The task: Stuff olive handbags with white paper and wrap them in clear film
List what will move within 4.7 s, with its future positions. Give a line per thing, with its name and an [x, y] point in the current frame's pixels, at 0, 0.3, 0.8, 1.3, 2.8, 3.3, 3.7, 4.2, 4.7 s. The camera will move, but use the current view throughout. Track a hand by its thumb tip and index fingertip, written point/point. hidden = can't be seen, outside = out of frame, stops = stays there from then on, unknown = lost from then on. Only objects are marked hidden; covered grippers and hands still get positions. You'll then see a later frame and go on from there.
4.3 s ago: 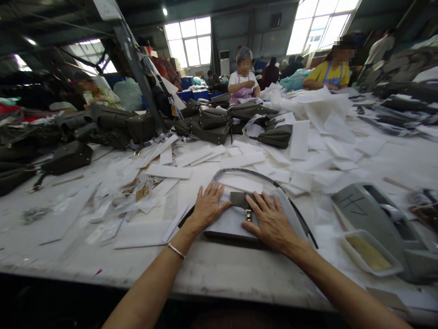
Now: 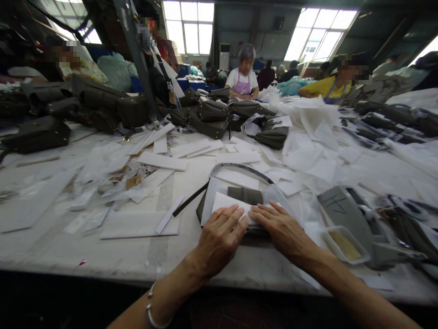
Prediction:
white rectangular foam pad: [236, 209] [245, 213] [241, 211] [240, 213] [241, 214] [248, 213] stops
left hand: [242, 228]/[249, 219] [242, 221]/[245, 209] [249, 236]/[250, 216] [249, 229]/[252, 213] [249, 228]/[257, 217] [247, 227]/[256, 216] [251, 231]/[254, 216] stops
right hand: [270, 222]/[248, 215] [263, 230]/[247, 212] [248, 231]/[246, 209] [255, 234]/[254, 213] [301, 235]/[292, 223] [329, 242]/[328, 234] [294, 189]/[299, 193] [287, 190]/[284, 180] [286, 173]/[288, 176]

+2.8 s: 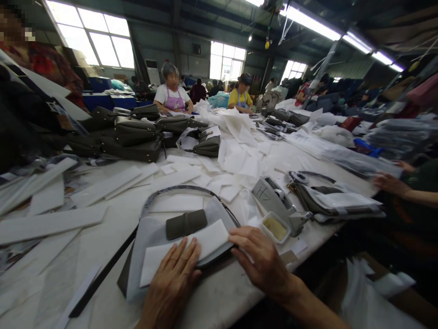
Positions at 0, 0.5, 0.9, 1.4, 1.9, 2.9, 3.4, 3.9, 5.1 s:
white rectangular foam pad: [186, 251] [195, 245] [195, 245] [195, 245] [195, 245] [195, 245] [195, 245] [195, 245] [190, 241]
long white foam roll: hidden hidden hidden hidden hidden [397, 282] [375, 265] outside [238, 252]
right hand: [239, 250]/[230, 241] [268, 233]/[266, 225] [232, 197]/[237, 198] [232, 196]/[228, 186] [226, 182]/[228, 183] [391, 290]/[388, 295] [372, 276]/[379, 277] outside [226, 254]/[233, 252]

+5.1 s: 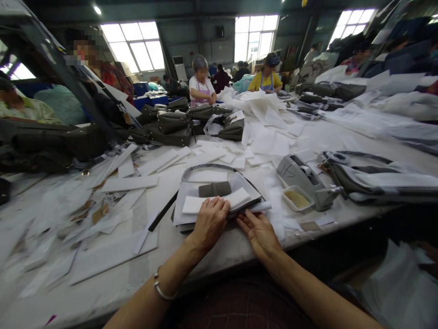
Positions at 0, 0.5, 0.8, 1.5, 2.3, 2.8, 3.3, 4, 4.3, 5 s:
olive handbag with white tissue cover: [216, 198] [217, 198] [218, 200] [214, 202] [204, 202] [200, 200] [200, 201] [196, 191] [193, 191] [193, 197]
white rectangular foam pad: [216, 202] [217, 202] [216, 203] [212, 205] [203, 207] [196, 206] [196, 205] [183, 194] [180, 194] [185, 197]
long white foam roll: [255, 208] [255, 207] [251, 210] [247, 209] hidden hidden hidden [211, 190] [206, 188] [213, 200]
clear film strip: hidden hidden hidden hidden hidden [266, 204] [273, 209] [234, 214] [222, 244] [215, 249]
left hand: [226, 216]/[230, 205] [225, 213]/[232, 200] [223, 215]/[230, 203] [224, 215]/[229, 203] [217, 216]/[222, 205] [209, 217]/[217, 205] [206, 215]/[216, 204] [194, 204]/[194, 188] [191, 202]/[188, 186] [192, 210]/[197, 196]
right hand: [245, 209]/[252, 211] [245, 215]/[249, 218] [246, 208]/[244, 207] [238, 209]/[236, 207] [226, 204]/[223, 205] [231, 226]/[232, 226] [274, 223]/[278, 223] [231, 245]/[232, 247] [236, 223]/[233, 223] [245, 188]/[244, 183]

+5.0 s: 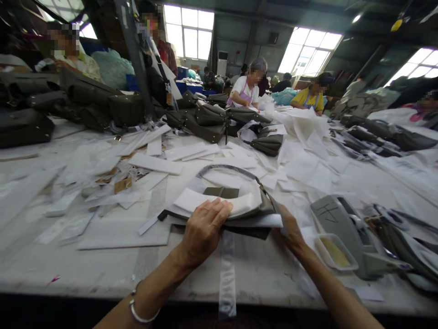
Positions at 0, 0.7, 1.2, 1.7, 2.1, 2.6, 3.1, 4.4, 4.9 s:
olive handbag with white tissue cover: [222, 206] [221, 219] [216, 210] [217, 208] [220, 219] [220, 217] [219, 220] stops
white rectangular foam pad: [215, 203] [218, 225] [208, 213] [207, 210] [217, 224] stops
long white foam roll: [253, 222] [256, 230] [259, 236] [258, 232] [265, 252] hidden hidden hidden hidden
clear film strip: [228, 270] [214, 285] hidden hidden hidden [213, 283] [213, 283] [215, 283] [209, 290]
left hand: [222, 220]/[232, 207] [229, 244]/[237, 233] [212, 230]/[225, 217] [210, 226]/[222, 213] [227, 241]/[235, 231] [228, 240]/[236, 228] [225, 243]/[234, 234] stops
right hand: [276, 213]/[274, 207] [231, 183]/[229, 180] unknown

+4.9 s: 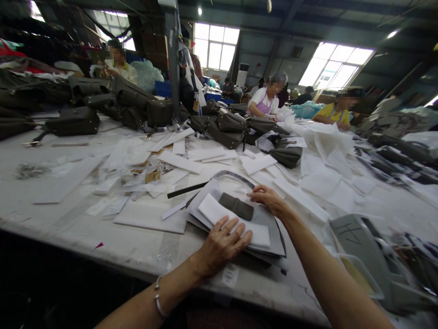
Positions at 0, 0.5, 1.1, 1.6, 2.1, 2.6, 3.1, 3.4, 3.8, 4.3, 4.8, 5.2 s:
white rectangular foam pad: [233, 223] [233, 223] [233, 223] [233, 223] [233, 223] [233, 223] [231, 218] [232, 220] [235, 221] [234, 221] [233, 220] [229, 214]
clear film strip: [230, 276] [229, 276] [230, 277] [230, 276] [230, 276] [262, 205] [258, 218] [261, 220] [257, 219] [264, 213] [265, 211] [253, 221]
left hand: [243, 241]/[251, 234] [242, 241]/[251, 232] [242, 241]/[251, 233] [243, 242]/[251, 234] [243, 242]/[251, 233] [243, 242]/[252, 233] [243, 236]/[253, 220] [245, 240]/[252, 232] [247, 241]/[250, 233] [246, 240]/[251, 233] [247, 242]/[251, 233] [243, 234]/[251, 224]
right hand: [249, 195]/[254, 192] [251, 196]/[252, 188] [242, 201]/[240, 198] [247, 194]/[247, 193] [241, 198]/[237, 193] [258, 202]/[260, 208] [256, 231]/[256, 227] [272, 252]/[260, 231] [265, 228]/[260, 221] [271, 207]/[270, 203] [279, 202]/[276, 205] [261, 231]/[259, 235]

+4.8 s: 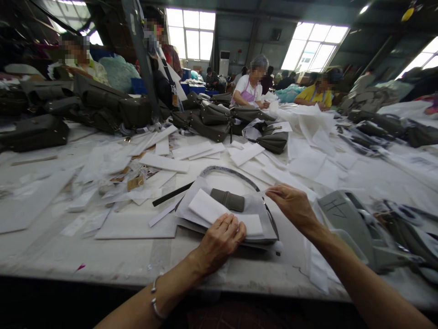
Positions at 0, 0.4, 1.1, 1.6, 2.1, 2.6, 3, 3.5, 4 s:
olive handbag with white tissue cover: [227, 214] [222, 211] [222, 203] [222, 202] [233, 208] [235, 212] stops
white rectangular foam pad: [224, 216] [219, 211] [212, 196] [213, 196] [229, 209] [232, 213] stops
long white foam roll: hidden hidden [248, 215] [249, 217] [269, 235] hidden hidden hidden hidden
clear film strip: [256, 201] [245, 213] [240, 200] [241, 201] [277, 266] [260, 277] [260, 285] stops
left hand: [240, 235]/[244, 226] [235, 229]/[242, 218] [225, 214]/[238, 199] [225, 215]/[242, 201] [242, 226]/[254, 218] [249, 236]/[257, 226] [250, 234]/[258, 225] [250, 235]/[261, 225] [248, 237]/[261, 228]
right hand: [268, 191]/[266, 194] [251, 224]/[250, 228] [233, 295]/[222, 264] [236, 260]/[230, 260] [288, 266]/[276, 265] [272, 290]/[266, 288] [251, 206]/[247, 196] [254, 199]/[253, 204] [279, 289]/[272, 276]

